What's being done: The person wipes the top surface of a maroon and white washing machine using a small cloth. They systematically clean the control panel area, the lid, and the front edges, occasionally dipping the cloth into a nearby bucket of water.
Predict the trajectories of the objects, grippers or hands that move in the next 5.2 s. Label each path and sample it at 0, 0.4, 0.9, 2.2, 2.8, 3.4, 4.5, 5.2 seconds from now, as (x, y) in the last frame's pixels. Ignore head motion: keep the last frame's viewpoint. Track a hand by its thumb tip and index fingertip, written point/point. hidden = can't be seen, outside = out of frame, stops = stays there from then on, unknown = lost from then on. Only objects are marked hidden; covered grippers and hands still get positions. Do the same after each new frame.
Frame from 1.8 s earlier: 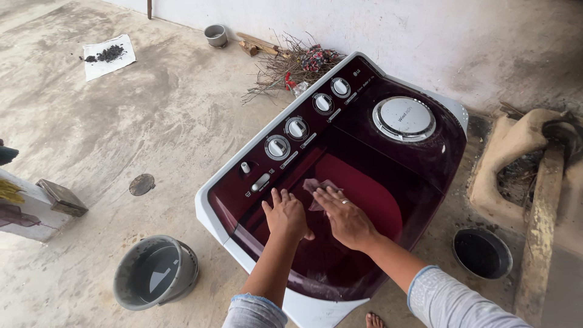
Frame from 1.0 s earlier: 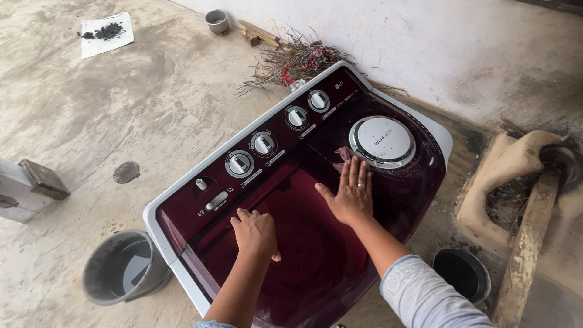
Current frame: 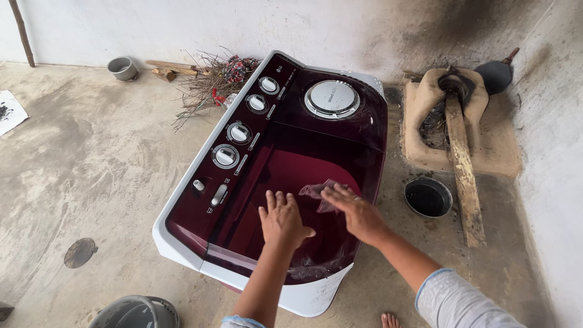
small mauve cloth: (322, 195) (342, 154) (334, 136) (376, 211) (390, 199) (369, 147) (357, 151) (359, 152)
left hand: (313, 235)/(288, 190) (332, 242)/(318, 209) (322, 211)/(314, 205) (333, 248)/(318, 226) (329, 243)/(316, 215) (316, 218)/(312, 207) (327, 263)/(292, 233) (331, 262)/(291, 223)
right hand: (349, 204)/(323, 189) (362, 176)/(346, 159) (350, 152)/(340, 133) (384, 225)/(378, 211) (407, 201)/(393, 196) (376, 157)/(374, 148) (366, 159)/(359, 153) (369, 159)/(362, 153)

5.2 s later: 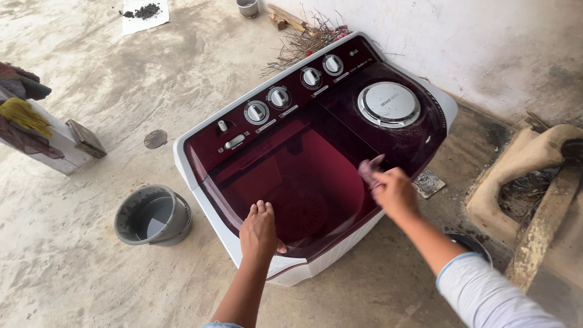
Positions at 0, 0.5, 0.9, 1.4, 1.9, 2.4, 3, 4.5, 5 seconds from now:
small mauve cloth: (371, 171) (292, 193) (333, 192) (295, 167) (327, 181) (295, 206) (310, 130) (222, 197) (325, 170)
left hand: (279, 254)/(265, 201) (281, 255)/(264, 203) (283, 256)/(267, 202) (281, 259)/(267, 205) (284, 257)/(269, 204) (280, 260)/(265, 205) (280, 264)/(264, 211) (270, 232)/(265, 206) (275, 247)/(266, 204)
right hand: (377, 183)/(374, 174) (299, 201)/(294, 195) (347, 202)/(335, 195) (299, 178)/(296, 169) (335, 175)/(327, 168) (304, 213)/(299, 202) (311, 131)/(311, 128) (228, 198)/(228, 196) (327, 172)/(326, 166)

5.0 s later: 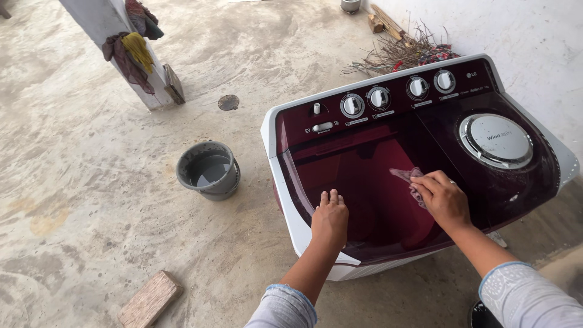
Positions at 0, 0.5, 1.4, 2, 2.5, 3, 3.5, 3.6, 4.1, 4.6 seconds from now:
small mauve cloth: (412, 182) (375, 215) (276, 163) (297, 233) (424, 262) (334, 279) (302, 207) (302, 206) (321, 230) (368, 251)
left hand: (334, 236)/(338, 193) (323, 228)/(318, 190) (262, 200)/(258, 182) (280, 250)/(274, 228) (297, 301)/(287, 275) (336, 273)/(336, 258) (295, 208)/(293, 192) (293, 206)/(293, 194) (322, 237)/(320, 227) (365, 258)/(366, 248)
right hand: (413, 185)/(414, 179) (371, 226)/(376, 212) (282, 167)/(275, 169) (299, 243)/(290, 248) (425, 286)/(419, 284) (348, 285)/(341, 259) (368, 280)/(379, 241) (369, 282)/(378, 242) (368, 282)/(377, 246) (378, 278)/(386, 238)

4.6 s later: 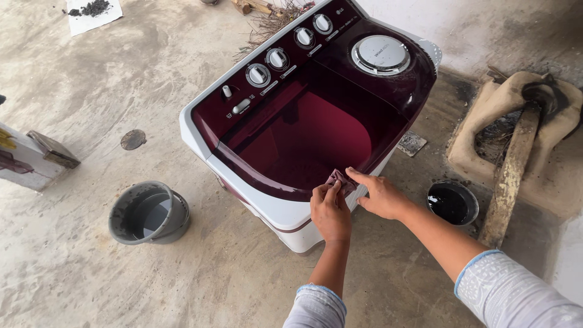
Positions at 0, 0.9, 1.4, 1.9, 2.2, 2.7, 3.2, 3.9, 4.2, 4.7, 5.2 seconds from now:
small mauve cloth: (341, 183) (390, 174) (449, 208) (434, 202) (399, 213) (373, 198) (357, 163) (378, 153) (322, 179) (323, 184) (306, 198)
left hand: (341, 190)/(338, 182) (373, 153)/(377, 153) (418, 167)/(393, 151) (442, 202)/(427, 184) (417, 186)/(412, 184) (352, 170)/(328, 151) (346, 160)/(350, 163) (281, 220)/(259, 186) (277, 224)/(256, 195) (250, 207)/(258, 200) (246, 209)/(263, 191)
right hand: (359, 200)/(348, 166) (420, 153)/(416, 152) (487, 157)/(473, 167) (468, 155)/(456, 143) (432, 175)/(431, 148) (385, 186)/(378, 172) (382, 185)/(369, 181) (377, 162)/(381, 152) (316, 201)/(314, 191) (355, 198)/(329, 195) (321, 221)/(305, 215)

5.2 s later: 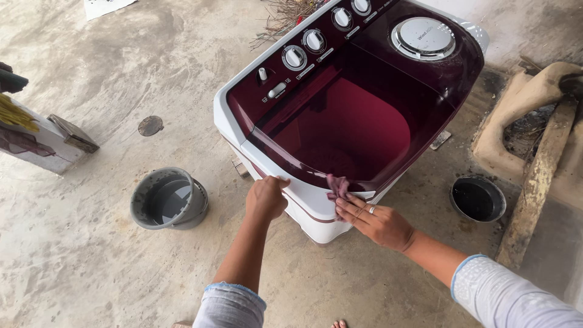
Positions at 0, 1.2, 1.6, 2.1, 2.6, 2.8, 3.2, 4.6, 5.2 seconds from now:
small mauve cloth: (338, 190) (304, 161) (282, 146) (258, 137) (285, 191) (299, 213) (364, 206) (310, 186) (375, 140)
left hand: (272, 200)/(290, 182) (242, 203)/(236, 184) (214, 206)/(205, 185) (209, 222)/(198, 198) (224, 220)/(216, 190) (245, 212)/(239, 180) (294, 205)/(296, 178) (316, 190)/(305, 181) (377, 144)/(376, 138)
right hand: (354, 214)/(338, 208) (293, 192)/(289, 170) (270, 170)/(270, 157) (257, 163)/(256, 152) (300, 207)/(306, 203) (317, 223)/(320, 220) (383, 215)/(367, 217) (398, 199)/(383, 192) (465, 125)/(448, 127)

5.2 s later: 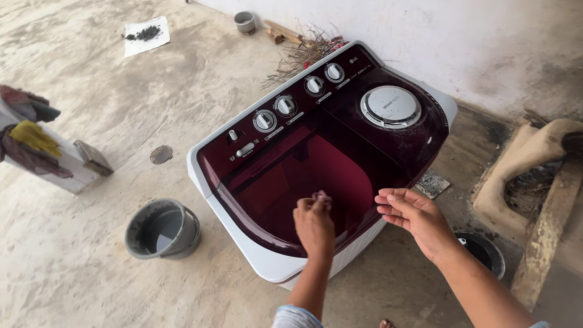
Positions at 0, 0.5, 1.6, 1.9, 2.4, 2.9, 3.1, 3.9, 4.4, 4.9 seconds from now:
small mauve cloth: (322, 198) (269, 187) (253, 171) (239, 153) (232, 160) (229, 141) (234, 165) (208, 169) (209, 198) (198, 177)
left hand: (323, 203)/(323, 196) (273, 192)/(269, 186) (250, 180)/(253, 171) (235, 165)/(241, 155) (232, 169)/(236, 160) (230, 151)/(232, 142) (231, 174)/(235, 167) (204, 180)/(206, 172) (211, 196)/(207, 191) (199, 178)/(198, 176)
right hand: (392, 197)/(380, 195) (395, 159)/(388, 157) (361, 147)/(361, 142) (303, 149)/(308, 138) (305, 153)/(311, 141) (307, 151)/(311, 140) (307, 150)/(311, 140) (307, 149)/(311, 139) (305, 152)/(312, 139) (307, 157)/(314, 143)

